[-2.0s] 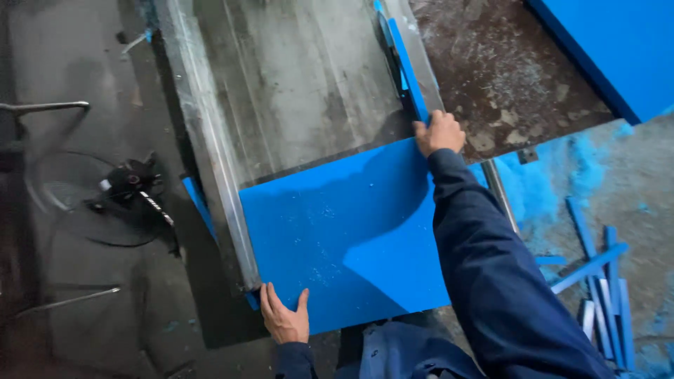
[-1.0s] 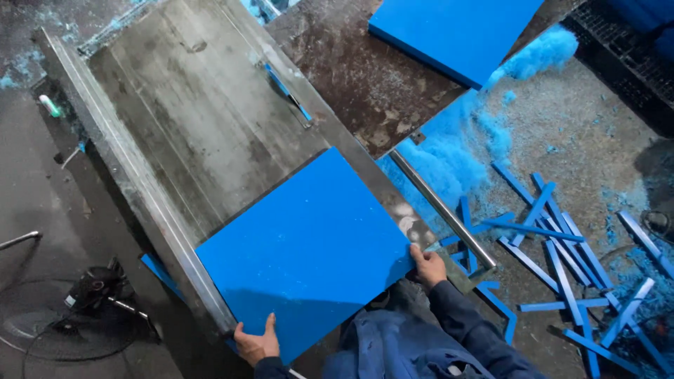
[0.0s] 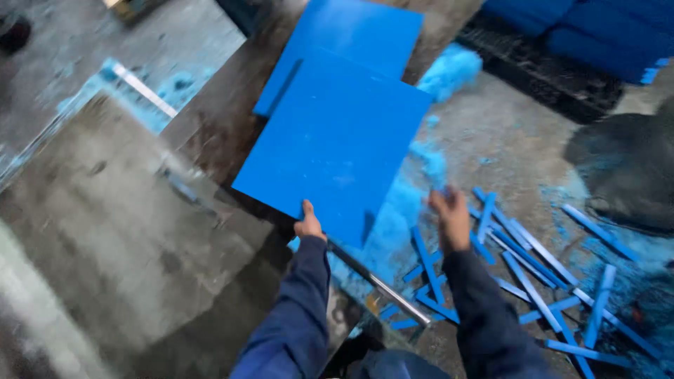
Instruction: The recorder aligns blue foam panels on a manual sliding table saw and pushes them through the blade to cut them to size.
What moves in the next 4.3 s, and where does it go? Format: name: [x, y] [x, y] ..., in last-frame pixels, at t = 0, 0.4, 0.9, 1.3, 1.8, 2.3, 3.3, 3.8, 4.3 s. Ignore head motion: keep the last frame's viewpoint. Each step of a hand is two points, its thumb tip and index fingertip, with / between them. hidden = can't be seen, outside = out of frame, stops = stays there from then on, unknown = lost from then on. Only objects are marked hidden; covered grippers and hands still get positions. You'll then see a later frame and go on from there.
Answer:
square blue foam panel: [335, 142] [360, 44] [360, 44] hidden hidden hidden hidden hidden hidden
left hand: [305, 200]/[308, 211] [348, 207]/[352, 201] [354, 321]/[357, 317] [419, 331]/[413, 331] outside outside outside outside outside
right hand: [436, 198]/[446, 184] outside outside outside outside outside unknown

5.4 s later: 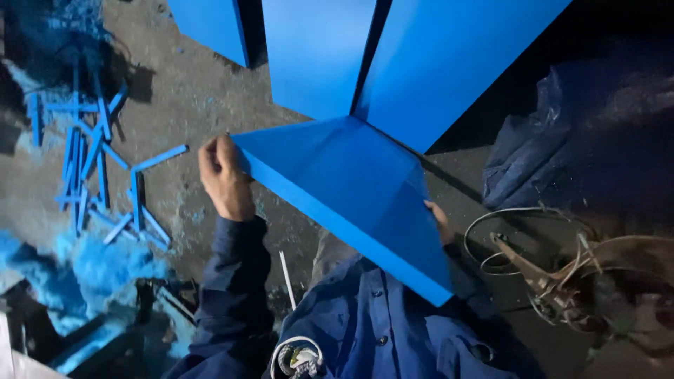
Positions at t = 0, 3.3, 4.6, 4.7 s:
long blue foam panel: [353, 195] outside outside outside
left hand: [222, 142]/[228, 141] [202, 373]/[207, 357] outside outside
right hand: [425, 212]/[416, 205] outside outside outside

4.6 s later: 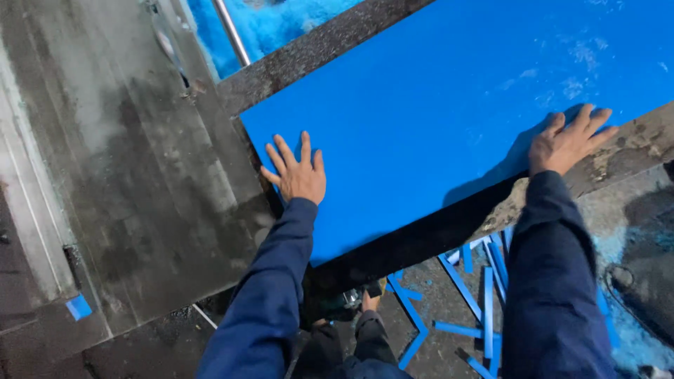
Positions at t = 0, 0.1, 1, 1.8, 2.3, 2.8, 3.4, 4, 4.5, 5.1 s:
long blue foam panel: [463, 111] [447, 114] hidden hidden hidden hidden hidden hidden hidden hidden
left hand: [317, 153]/[303, 132] [316, 148]/[300, 129] [112, 180]/[54, 173] [89, 137]/[39, 124] [99, 138]/[66, 133] [99, 135]/[61, 130] [87, 130]/[49, 124] [88, 136]/[48, 132] [89, 135]/[46, 132] [86, 140]/[43, 137]
right hand: [568, 115]/[593, 105] [539, 126]/[576, 108] [366, 216]/[387, 192] [295, 179]/[316, 151] [314, 164]/[330, 138] [320, 185]/[348, 154] [316, 190]/[345, 164] [325, 186]/[351, 154] [326, 179]/[352, 142] [325, 178]/[349, 140]

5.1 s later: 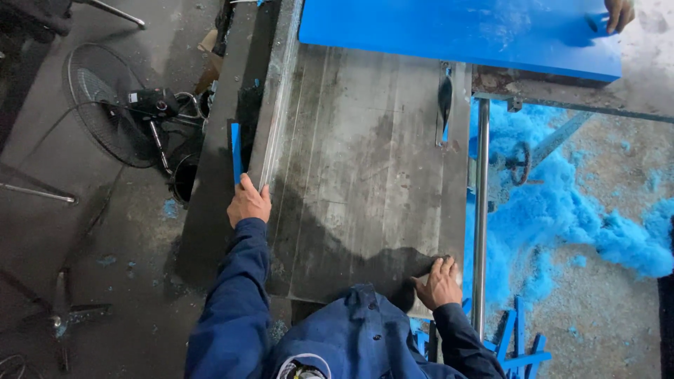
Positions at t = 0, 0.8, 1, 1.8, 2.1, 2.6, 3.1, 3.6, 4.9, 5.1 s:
long blue foam panel: [463, 26] [463, 26] [463, 26] [463, 26] [463, 26] outside outside outside outside outside
left hand: [265, 186]/[240, 175] [263, 184]/[238, 172] [261, 189]/[236, 177] [268, 124]/[242, 101] [264, 110]/[238, 97] [266, 102]/[240, 90] [265, 101]/[240, 87] [261, 99]/[236, 86] [267, 93]/[240, 80] [267, 92]/[240, 81]
right hand: [413, 280]/[442, 259] [409, 281]/[432, 266] [381, 254]/[397, 228] [336, 214]/[344, 176] [333, 213]/[341, 179] [344, 47]/[360, 25] [348, 25]/[372, 7] [339, 33]/[360, 15] [333, 51]/[349, 33] [332, 54]/[348, 37]

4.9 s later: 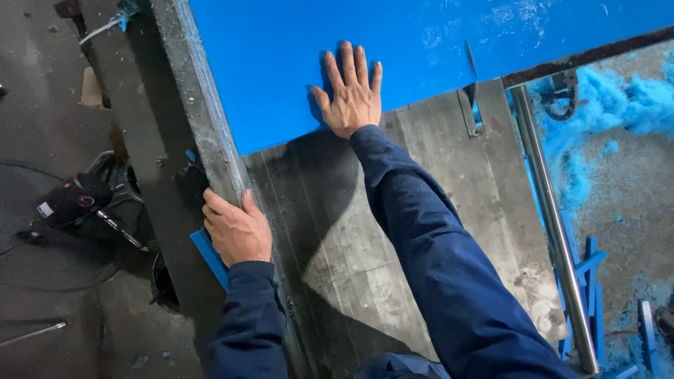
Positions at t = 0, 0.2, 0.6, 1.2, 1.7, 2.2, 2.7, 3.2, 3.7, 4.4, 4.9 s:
long blue foam panel: [421, 51] [420, 49] [416, 56] [395, 54] [412, 44] [377, 47] [382, 30] [370, 45] [399, 171] [448, 270] [489, 239]
left hand: [249, 193]/[205, 189] [248, 191]/[206, 188] [245, 186]/[199, 182] [287, 161]/[258, 130] [332, 110]/[311, 79] [322, 112]/[303, 79] [325, 117]/[308, 84] [327, 139]/[312, 106] [359, 257]/[346, 228] [342, 304]/[314, 297] [365, 271]/[337, 266]
right hand: [314, 88]/[328, 50] [314, 93]/[328, 56] [316, 98]/[330, 62] [317, 106]/[328, 69] [337, 96]/[352, 58] [330, 101]/[345, 63] [333, 105]/[349, 68] [338, 129]/[354, 92] [370, 251]/[386, 218] [529, 285]/[535, 286] [562, 265]/[568, 264]

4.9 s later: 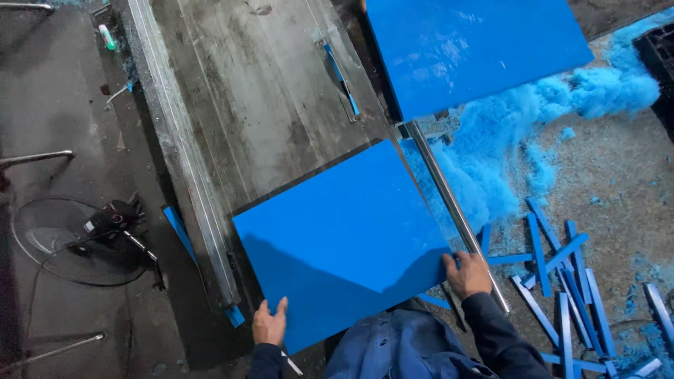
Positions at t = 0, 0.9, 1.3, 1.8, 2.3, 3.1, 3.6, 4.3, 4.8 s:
long blue foam panel: [342, 244] [460, 72] outside stops
left hand: [284, 299]/[264, 300] [386, 201]/[373, 201] [471, 117]/[459, 100] [292, 211]/[286, 205] [204, 193]/[176, 185] [209, 189]/[172, 182] stops
right hand: [445, 257]/[456, 254] [505, 160]/[503, 167] [498, 162]/[511, 165] [448, 226]/[465, 209] [344, 227]/[354, 196] [342, 221]/[349, 181] [340, 223]/[347, 183] [337, 226]/[346, 186] [335, 228]/[344, 188]

